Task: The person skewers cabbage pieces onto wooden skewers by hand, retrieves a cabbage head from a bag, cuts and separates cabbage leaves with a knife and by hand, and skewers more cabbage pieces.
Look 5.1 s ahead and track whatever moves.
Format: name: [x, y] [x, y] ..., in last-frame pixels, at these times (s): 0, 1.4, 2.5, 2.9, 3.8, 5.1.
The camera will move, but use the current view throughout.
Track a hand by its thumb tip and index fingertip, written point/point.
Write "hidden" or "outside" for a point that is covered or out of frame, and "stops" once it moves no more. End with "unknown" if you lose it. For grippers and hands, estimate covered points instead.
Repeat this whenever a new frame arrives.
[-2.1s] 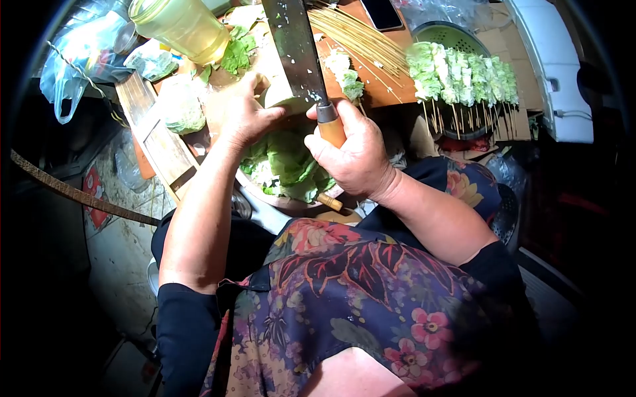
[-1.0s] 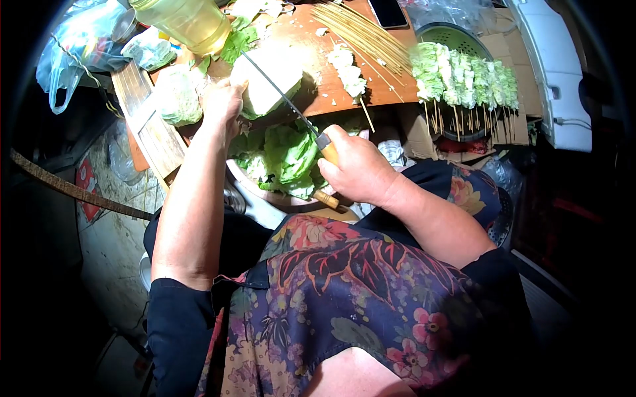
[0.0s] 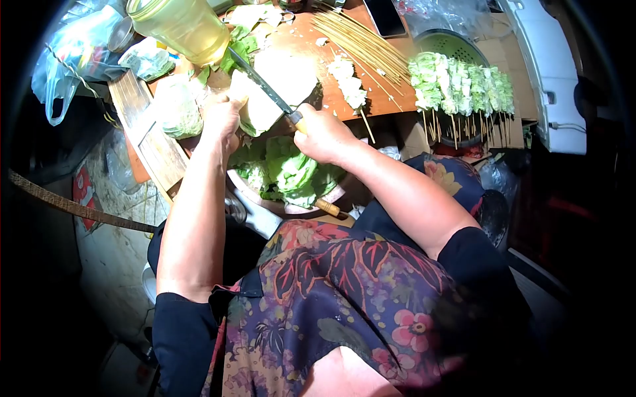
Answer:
cleaver with wooden handle: [266, 88] [262, 103] [306, 71] [306, 88] [323, 81] [289, 99]
pale cabbage chunk: [281, 81] [282, 88] [282, 88] [282, 88] [283, 72] [300, 83]
cabbage wedge: hidden [247, 113] [236, 107] [220, 93] [185, 113] [185, 113]
left hand: [244, 97]/[247, 96] [245, 118]/[229, 95] [219, 117]/[222, 107] [220, 86]/[204, 58] [279, 79]/[252, 59] [279, 110]/[265, 92]
right hand: [302, 135]/[306, 121] [301, 149]/[301, 130] [306, 136]/[311, 127] [324, 166]/[331, 157] [343, 160]/[345, 149] [320, 147]/[326, 137]

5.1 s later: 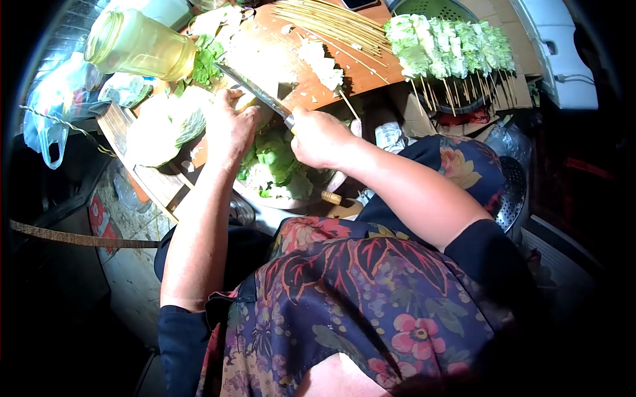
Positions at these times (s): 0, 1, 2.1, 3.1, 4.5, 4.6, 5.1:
cleaver with wooden handle: [260, 95] [300, 159] [271, 66] [271, 66] [271, 66] [271, 71] [268, 79]
pale cabbage chunk: [260, 77] [231, 127] [238, 122] [240, 119] [226, 122] [240, 116] [256, 96]
leafy cabbage wedge: [245, 102] [197, 111] [202, 127] stops
left hand: [251, 109]/[235, 94] [228, 125]/[224, 141] [244, 122]/[241, 116] [243, 125]/[242, 114] [211, 120]/[203, 107] [239, 117]/[225, 102] [259, 105]/[239, 96]
right hand: [298, 139]/[305, 127] [372, 175]/[364, 163] [264, 128]/[252, 100] [253, 124]/[258, 98] [274, 121]/[256, 111] [294, 109]/[284, 91] [300, 126]/[302, 103]

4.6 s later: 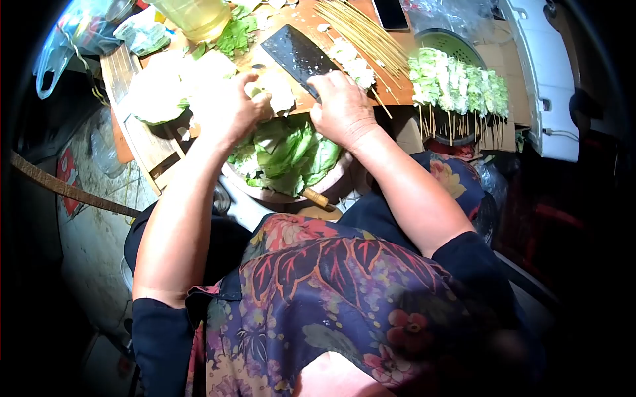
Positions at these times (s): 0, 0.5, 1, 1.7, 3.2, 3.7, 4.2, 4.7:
cleaver with wooden handle: [302, 62] [299, 68] [296, 86] [302, 68] [306, 75] [296, 90] [296, 77] [303, 69]
pale cabbage chunk: [268, 93] [279, 81] [280, 85] [281, 82] [281, 75] [278, 77] [283, 78] hidden
left hand: [261, 95]/[249, 76] [279, 90]/[261, 76] [279, 89]/[262, 74] [283, 91]/[275, 73] [275, 80]/[268, 81] [274, 75]/[268, 72] [277, 88]/[272, 82] [230, 74]/[227, 71]
right hand: [319, 102]/[315, 83] [325, 119]/[328, 99] [318, 138]/[320, 115] [315, 118]/[316, 106] [330, 123]/[331, 108] [330, 137]/[329, 125] [322, 123]/[325, 113] [327, 117]/[330, 110]

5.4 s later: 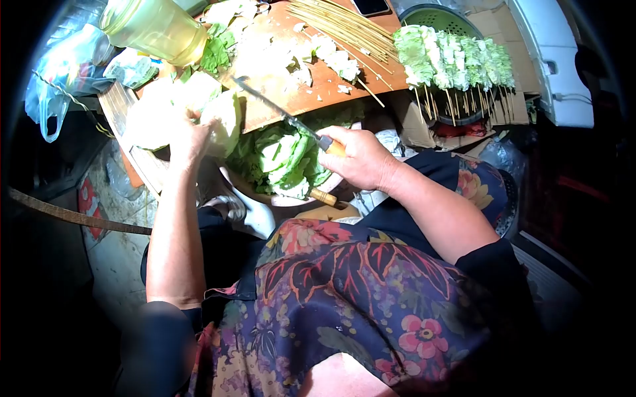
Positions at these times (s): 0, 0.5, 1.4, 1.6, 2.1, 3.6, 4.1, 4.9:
cleaver with wooden handle: [283, 114] [273, 111] [283, 87] [273, 97] [270, 103] [271, 101] [269, 97] [290, 129]
leafy cabbage wedge: [221, 121] [249, 108] [254, 97] [250, 96] [250, 98] [251, 86] [249, 86] hidden
left hand: [216, 118]/[200, 116] [245, 97]/[242, 89] [241, 94]/[235, 87] [245, 93]/[237, 92] [247, 90]/[237, 93] [258, 93]/[249, 88] [249, 95]/[243, 94] [203, 83]/[202, 76]
right hand: [324, 161]/[319, 141] [315, 153]/[315, 130] [308, 130]/[313, 114] [308, 140]/[312, 123] [308, 138]/[313, 130] [305, 148]/[305, 129] [302, 134]/[306, 123] [336, 169]/[333, 148]

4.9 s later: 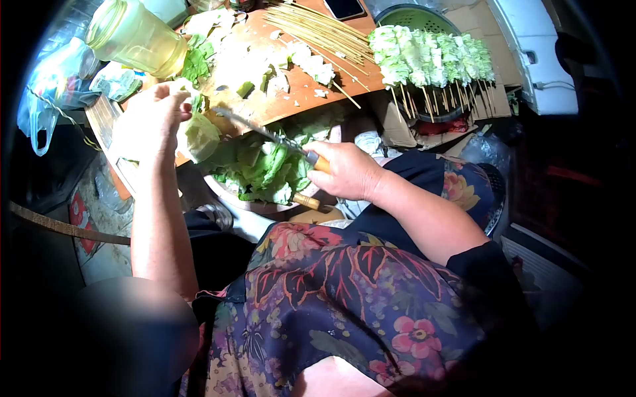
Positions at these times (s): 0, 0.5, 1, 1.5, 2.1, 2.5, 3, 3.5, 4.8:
cleaver with wooden handle: [270, 136] [273, 173] stops
skewer loaded with cabbage: [315, 66] [315, 66] [318, 62] [255, 123] [243, 130] [237, 143] [285, 123] [444, 57] [423, 52]
small cabbage piece: [189, 98] [201, 88] [190, 87] [191, 88] [189, 94] [196, 99] hidden hidden hidden
left hand: [183, 94]/[181, 87] [202, 92]/[201, 78] [191, 92]/[191, 80] [190, 90]/[191, 81] [183, 96]/[188, 75] [187, 110]/[194, 90] [174, 99]/[174, 66] [237, 103]/[238, 77] [226, 85]/[221, 78]
right hand: [313, 171]/[310, 152] [315, 168]/[313, 161] [337, 89]/[340, 90] [290, 154]/[289, 147] [273, 169]/[273, 166] [255, 195]/[257, 193] [306, 169]/[306, 159] [451, 96]/[449, 95] [392, 76]/[392, 67]

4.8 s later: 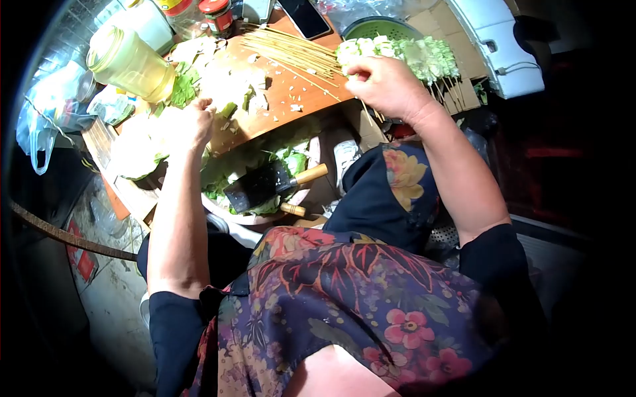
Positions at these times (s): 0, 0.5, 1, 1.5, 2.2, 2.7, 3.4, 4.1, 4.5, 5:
thin wooden skewer: hidden hidden [288, 70] [249, 111] [223, 108] [237, 98] [257, 75] [262, 52] [261, 56] [265, 59]
small cabbage piece: hidden [221, 107] [203, 104] [205, 97] [189, 92] [243, 92] [264, 67] [270, 49] stops
left hand: [211, 107]/[207, 101] [227, 106]/[222, 112] [201, 104]/[200, 99] [201, 99]/[199, 93] [189, 92]/[185, 88] [241, 101]/[236, 88] [212, 77]/[211, 72] [239, 82]/[233, 80] [244, 85]/[238, 77] [250, 96]/[234, 79]
right hand: [353, 82]/[353, 75] [312, 79]/[313, 77] [308, 84]/[311, 84] [267, 129]/[275, 126] [253, 122]/[254, 125] [256, 110]/[258, 111] [276, 83]/[275, 93] [280, 67]/[277, 74] [278, 69]/[275, 75] [282, 70]/[280, 79]

